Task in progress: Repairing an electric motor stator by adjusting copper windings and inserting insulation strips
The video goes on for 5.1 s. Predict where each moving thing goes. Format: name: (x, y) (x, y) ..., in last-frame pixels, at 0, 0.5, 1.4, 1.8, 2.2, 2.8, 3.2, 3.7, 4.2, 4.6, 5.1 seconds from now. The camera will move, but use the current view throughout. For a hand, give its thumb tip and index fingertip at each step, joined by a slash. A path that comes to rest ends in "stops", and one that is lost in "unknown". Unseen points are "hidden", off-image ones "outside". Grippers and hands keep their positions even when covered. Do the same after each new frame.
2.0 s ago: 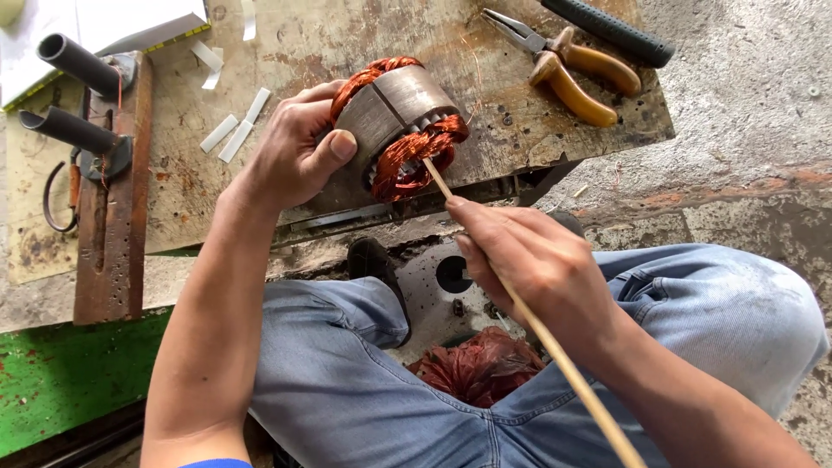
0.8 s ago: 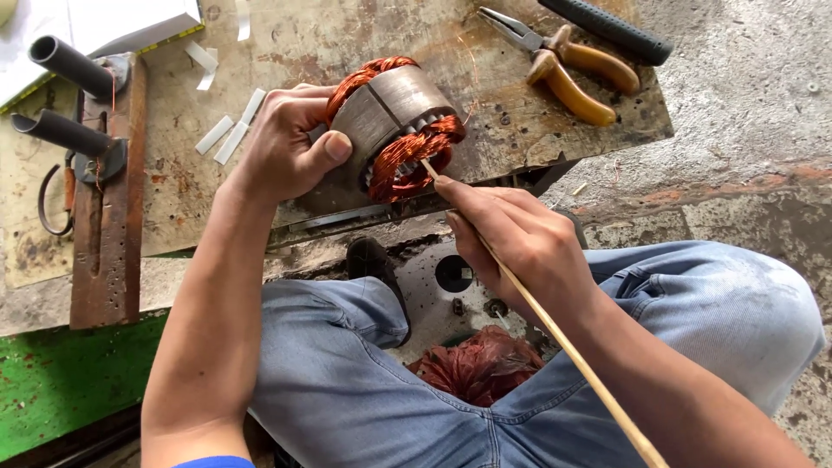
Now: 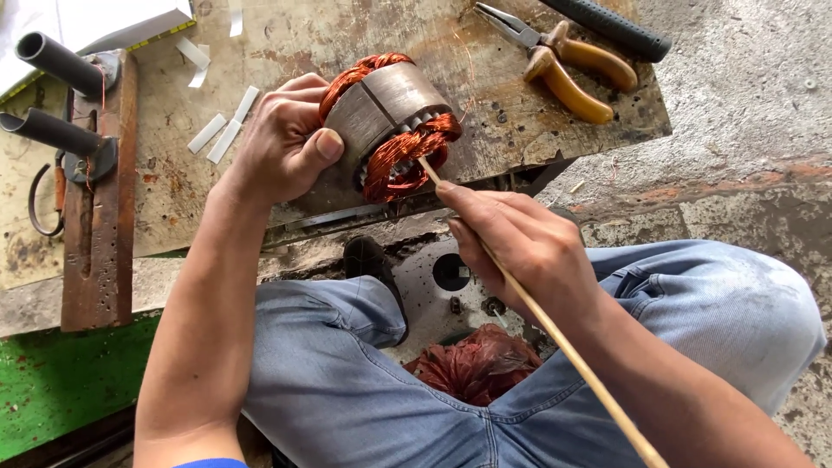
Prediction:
long wooden stick: (539, 313) (527, 317) (451, 335) (473, 319) (540, 230) (544, 96) (546, 7) stops
left hand: (331, 144)/(320, 156) (332, 142)/(321, 164) (333, 142)/(341, 158) (345, 139)/(320, 161) (340, 137)/(328, 158) (336, 141)/(344, 158) (336, 141)/(351, 156) (339, 140)/(343, 158) (333, 141)/(339, 158) (294, 118)/(325, 66) (253, 115)/(230, 90)
right hand: (459, 224)/(447, 188) (475, 246)/(464, 212) (449, 267)/(442, 228) (464, 250)/(455, 219) (650, 258)/(618, 219) outside (443, 203)/(411, 175) (427, 195)/(411, 167) (440, 187)/(411, 172) (424, 206)/(416, 177) (442, 231)/(416, 204)

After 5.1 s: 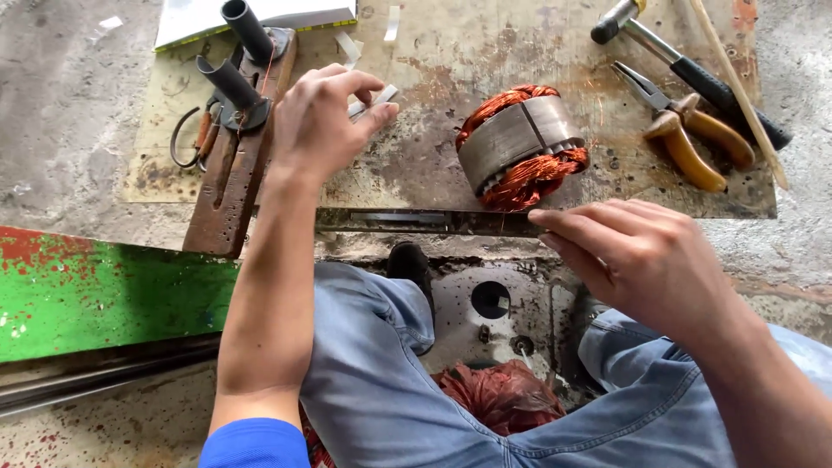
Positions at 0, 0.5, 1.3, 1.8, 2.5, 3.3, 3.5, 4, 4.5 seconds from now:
white insulation strip: hidden hidden hidden hidden (368, 116) (456, 61) (586, 152) (612, 185) (617, 191)
white insulation strip: (383, 96) (395, 107) (396, 105) (397, 102) (388, 104) (396, 85) (399, 78) stops
left hand: (392, 111)/(379, 86) (395, 110)/(383, 108) (392, 105)/(388, 104) (382, 104)/(390, 95) (368, 118)/(357, 115) (436, 77)/(441, 55) (558, 160)/(542, 135) (622, 207)/(600, 166) (614, 231)/(606, 192)
right hand: (549, 251)/(533, 220) (535, 261)/(523, 235) (532, 262)/(523, 240) (533, 259)/(522, 237) (534, 265)/(522, 237) (570, 241)/(565, 213) (586, 234)/(640, 193) (621, 184)/(640, 165) (608, 214)/(617, 195)

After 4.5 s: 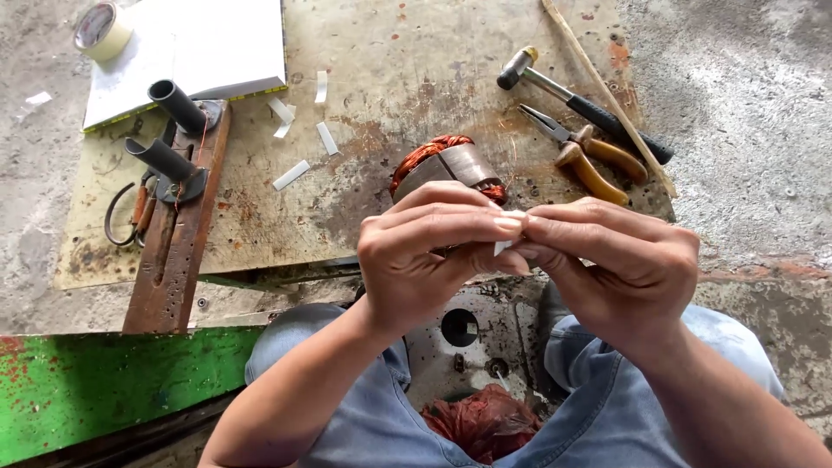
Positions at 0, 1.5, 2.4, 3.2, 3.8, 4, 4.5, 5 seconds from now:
white insulation strip: (510, 234) (498, 226) (493, 263) (485, 230) (480, 231) (477, 230) (469, 221) (475, 232)
left hand: (523, 264)/(508, 232) (518, 243)/(507, 218) (371, 142)/(417, 111) (399, 190)/(388, 202) (422, 218)/(390, 204) (411, 220)/(413, 201) (422, 213)/(404, 204) (425, 210)/(392, 207)
right hand: (520, 247)/(524, 230) (508, 227)/(511, 219) (509, 279)/(500, 262) (488, 235)/(487, 232) (482, 235)/(483, 236) (475, 235)/(483, 228) (476, 253)/(470, 226) (492, 236)/(486, 232)

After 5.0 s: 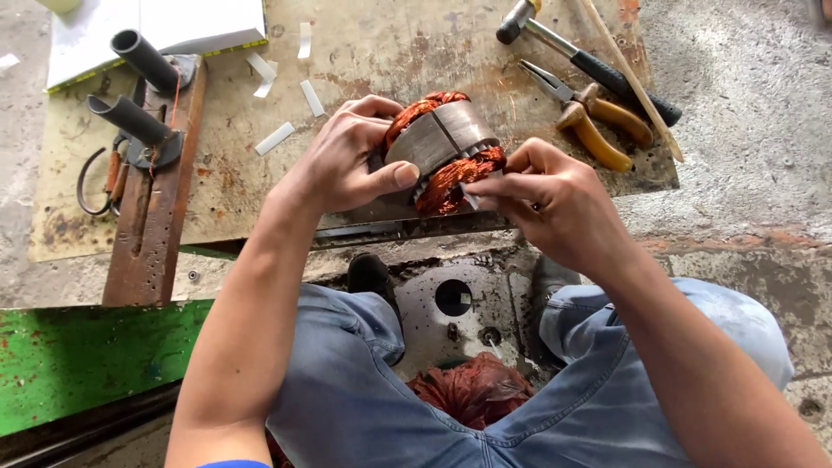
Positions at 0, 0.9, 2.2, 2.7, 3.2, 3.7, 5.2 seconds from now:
motor stator with copper windings: (442, 149) (441, 151) (441, 149) (440, 147) (440, 150) (438, 154) (402, 156)
small hammer with black grip: (589, 64) (589, 64) (589, 64) (589, 64) (589, 64) (581, 62) (469, 258)
left hand: (417, 175)/(382, 172) (414, 171)/(402, 173) (417, 179)/(390, 174) (419, 176)/(394, 175) (416, 173)/(408, 146) (446, 122)/(474, 83) (386, 156)/(350, 166)
right hand: (488, 201)/(481, 197) (472, 169)/(515, 78) (461, 210)/(459, 215) (450, 214)/(448, 214) (446, 214)/(453, 216) (586, 65)/(592, 43) (487, 275)/(480, 236)

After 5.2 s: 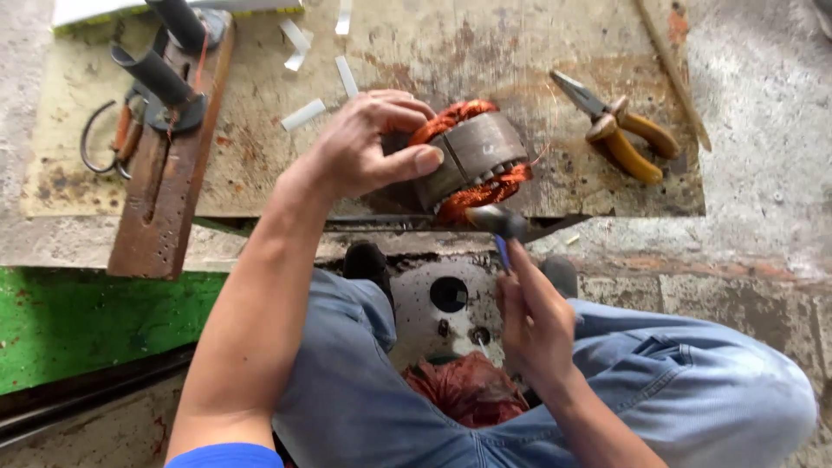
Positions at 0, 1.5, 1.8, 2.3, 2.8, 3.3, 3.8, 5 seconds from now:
motor stator with copper windings: (471, 159) (477, 157) (483, 150) (500, 153) (492, 157) (499, 172) (487, 160) (488, 152)
small hammer with black grip: (507, 266) (647, 171) (658, 67) (648, 83) stops
left hand: (443, 154)/(398, 159) (444, 153)/(416, 165) (457, 140)/(463, 140) (488, 131)/(541, 83) (493, 142)/(530, 105) (516, 143)/(492, 36) (494, 139)/(516, 103) (531, 119)/(493, 107)
right hand: (517, 284)/(515, 244) (648, 192)/(655, 158) (636, 72)/(645, 45) (559, 191)/(558, 136) (554, 249)/(550, 243) (530, 319)/(500, 266) (547, 285)/(530, 267) (497, 219)/(475, 207)

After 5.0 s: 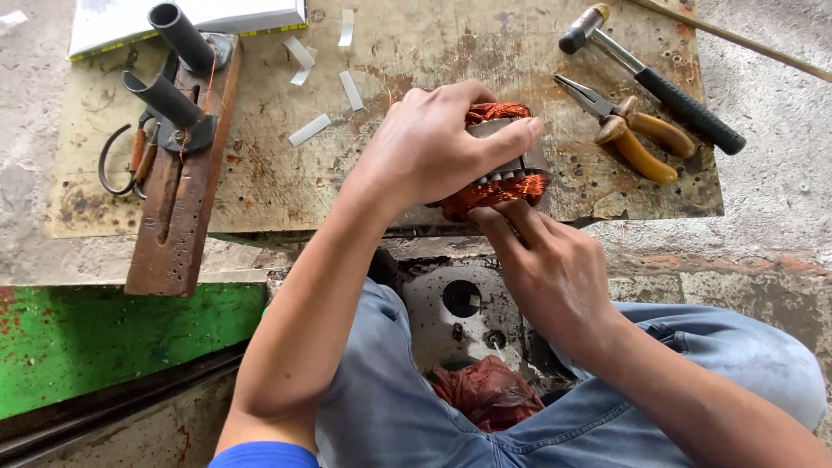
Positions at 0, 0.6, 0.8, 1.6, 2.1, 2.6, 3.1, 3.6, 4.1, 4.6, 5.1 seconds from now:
small hammer with black grip: (650, 79) (650, 79) (651, 79) (563, 289) (579, 297) (524, 262) (557, 296) (662, 243) (686, 59) (715, 68) (715, 68)
left hand: (533, 125)/(495, 112) (535, 120)/(483, 138) (539, 119)/(480, 141) (543, 121)/(477, 163) (535, 128)/(484, 152) (538, 122)/(482, 131) (527, 103)/(481, 144) (536, 126)/(474, 156) (556, 183)/(535, 83) (501, 187)/(447, 106) (436, 131)/(485, 123)
right hand: (503, 224)/(480, 214) (501, 229)/(493, 221) (662, 97)/(661, 86) (569, 304)/(570, 278) (561, 290)/(563, 258) (528, 283)/(523, 249) (561, 281)/(546, 255) (661, 251)/(653, 239) (675, 76)/(685, 38) (555, 153)/(527, 120) (546, 179)/(534, 109)

